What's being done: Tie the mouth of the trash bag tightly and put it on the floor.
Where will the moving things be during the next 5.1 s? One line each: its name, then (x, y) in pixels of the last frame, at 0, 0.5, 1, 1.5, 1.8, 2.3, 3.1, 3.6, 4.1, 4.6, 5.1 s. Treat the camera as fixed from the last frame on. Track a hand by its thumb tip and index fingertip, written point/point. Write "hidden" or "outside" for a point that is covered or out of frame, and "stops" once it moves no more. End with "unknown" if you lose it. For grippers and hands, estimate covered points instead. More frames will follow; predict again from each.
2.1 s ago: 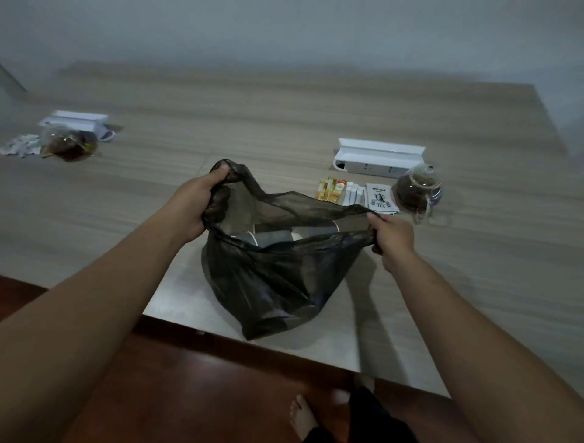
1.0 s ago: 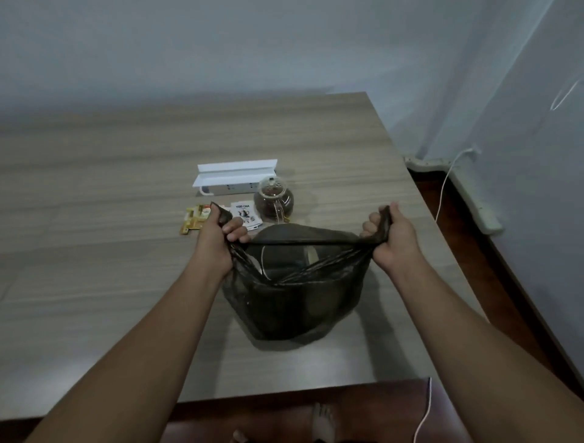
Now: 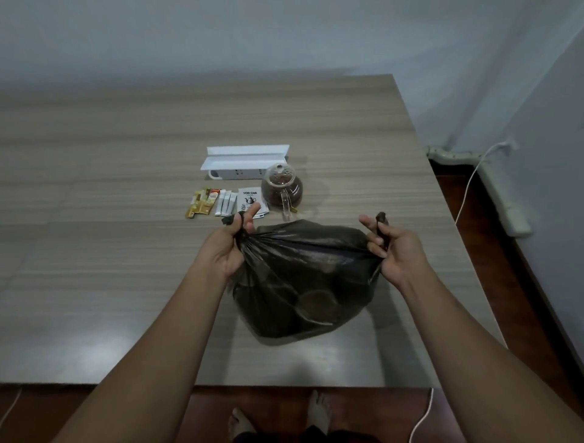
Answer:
black trash bag: (304, 279) (304, 280) (303, 281) (299, 288) (300, 284) (298, 289) (300, 292) (299, 292) (294, 298) (281, 297) (286, 296)
left hand: (243, 216)/(257, 210) (254, 207)/(266, 221) (244, 209)/(262, 219) (279, 228)/(283, 248) (270, 217)/(272, 230) (281, 240)/(278, 232) (299, 241)/(304, 242) (300, 242)/(296, 246) (288, 227)/(288, 238) (285, 224)/(283, 233) (269, 264)/(281, 243)
right hand: (377, 227)/(368, 223) (381, 212)/(370, 218) (356, 217)/(343, 215) (319, 240)/(322, 232) (319, 247)/(324, 237) (314, 250)/(327, 239) (312, 250)/(324, 240) (309, 213)/(306, 225) (292, 255)/(291, 246) (291, 257)/(292, 255) (305, 254)/(299, 253)

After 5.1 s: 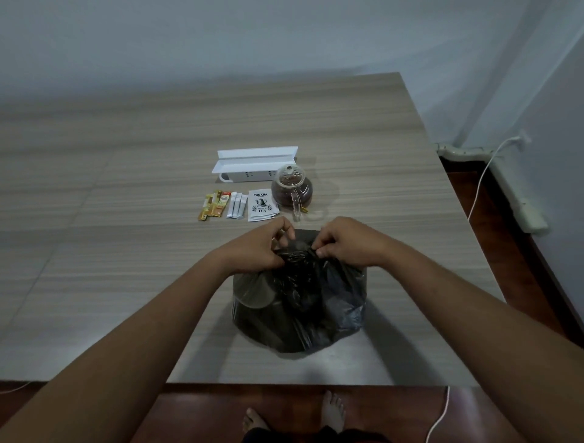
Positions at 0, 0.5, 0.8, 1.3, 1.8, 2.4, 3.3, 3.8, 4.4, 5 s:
left hand: (282, 263)/(294, 242) (288, 259)/(294, 252) (285, 285)/(287, 289) (300, 256)/(302, 251) (294, 258)/(297, 261) (261, 263)/(264, 261) (288, 250)/(291, 240) (303, 245)/(296, 242) (315, 243)/(295, 261) (305, 234)/(301, 251)
right hand: (317, 252)/(311, 251) (320, 247)/(313, 243) (320, 245)/(310, 239) (316, 250)/(305, 246) (314, 257)/(307, 253) (345, 251)/(342, 250) (343, 257)/(340, 251) (329, 237)/(328, 227) (325, 224)/(321, 203) (302, 254)/(309, 253)

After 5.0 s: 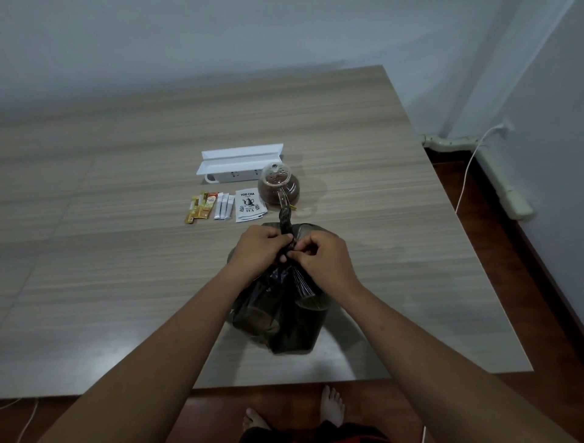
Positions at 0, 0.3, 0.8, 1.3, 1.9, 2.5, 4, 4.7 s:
black trash bag: (283, 296) (280, 296) (278, 297) (280, 297) (282, 291) (281, 291) outside outside
left hand: (291, 233)/(287, 251) (285, 236)/(284, 249) (277, 238)/(276, 249) (274, 260)/(279, 234) (275, 250)/(273, 251) (264, 264)/(275, 256) outside outside
right hand: (289, 253)/(295, 252) (289, 248)/(295, 250) (283, 255)/(274, 248) (285, 256)/(280, 261) (287, 246)/(282, 247) (293, 267)/(298, 262) outside outside

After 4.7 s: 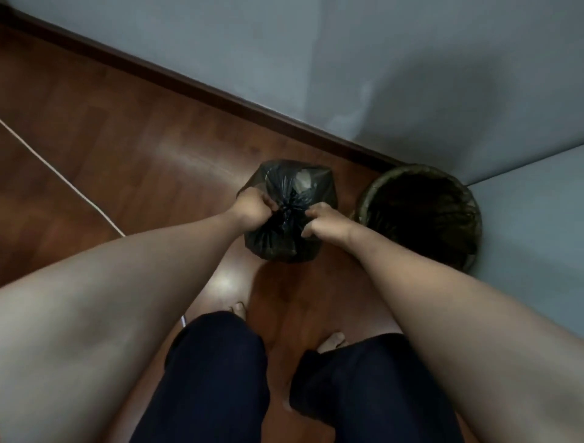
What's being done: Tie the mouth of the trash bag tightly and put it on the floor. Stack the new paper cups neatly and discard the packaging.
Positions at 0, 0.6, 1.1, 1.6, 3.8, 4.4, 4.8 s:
black trash bag: (288, 210) (293, 224) stops
left hand: (263, 214)/(276, 218) (317, 194)/(310, 183) unknown
right hand: (302, 235)/(309, 214) (397, 237)/(395, 192) unknown

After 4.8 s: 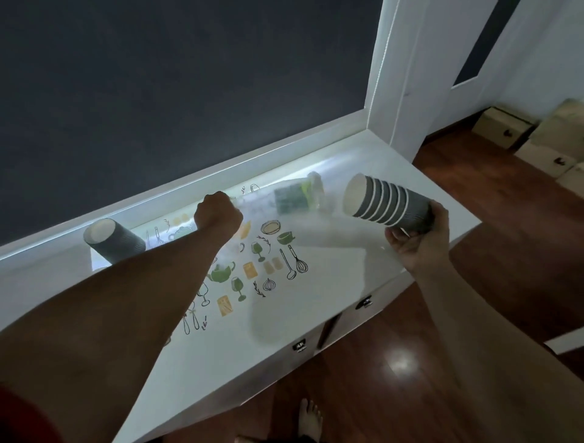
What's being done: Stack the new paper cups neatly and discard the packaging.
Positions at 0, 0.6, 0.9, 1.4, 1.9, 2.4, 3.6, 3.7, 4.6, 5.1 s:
stack of gray paper cups: (390, 204) (278, 212) (206, 195) (82, 197) (100, 229) (105, 247) stops
clear plastic cup sleeve with green label: (281, 197) (276, 175) (276, 175) (276, 175) (276, 175) (276, 175) (276, 175) (276, 175) (276, 175) (257, 181)
single gray paper cup: (123, 290) (123, 290) (123, 290) (123, 290) (123, 290) (120, 290) (19, 187) (30, 195) (72, 223) (72, 223)
left hand: (227, 216)/(226, 216) (253, 200)/(255, 203) (174, 207)/(172, 193) (64, 238)/(63, 212) (96, 262)/(95, 248) (102, 325)/(101, 293) (14, 218)/(6, 188) (21, 227)/(16, 200) (123, 273)/(122, 273) (215, 214)/(199, 228)
right hand: (423, 203)/(406, 202) (302, 192)/(297, 197) (210, 216)/(211, 195) (84, 226)/(87, 184) (110, 253)/(107, 214) (140, 301)/(138, 269) (33, 203)/(27, 171) (39, 211)/(38, 183) (185, 194)/(184, 172) (301, 171)/(320, 156)

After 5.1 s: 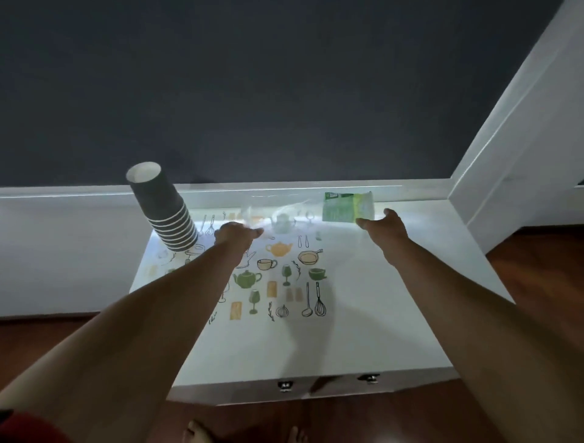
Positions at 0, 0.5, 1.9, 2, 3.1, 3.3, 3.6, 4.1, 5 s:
clear plastic cup sleeve with green label: (315, 210) (293, 241) (278, 286) (278, 282) (268, 253) (258, 250) (222, 259) (57, 291) (132, 347)
left hand: (264, 226)/(246, 232) (277, 225)/(263, 247) (265, 287)/(265, 283) (264, 282)/(265, 278) (258, 264)/(246, 251) (246, 264)/(235, 243) (191, 279)/(196, 274) outside/(7, 305) (112, 351)/(106, 350)
right hand: (357, 218)/(384, 210) (336, 270)/(336, 272) (296, 261)/(298, 255) (288, 271)/(289, 274) (295, 239)/(288, 249) (278, 257)/(280, 256) (239, 265)/(238, 260) (60, 300)/(58, 288) (142, 340)/(148, 330)

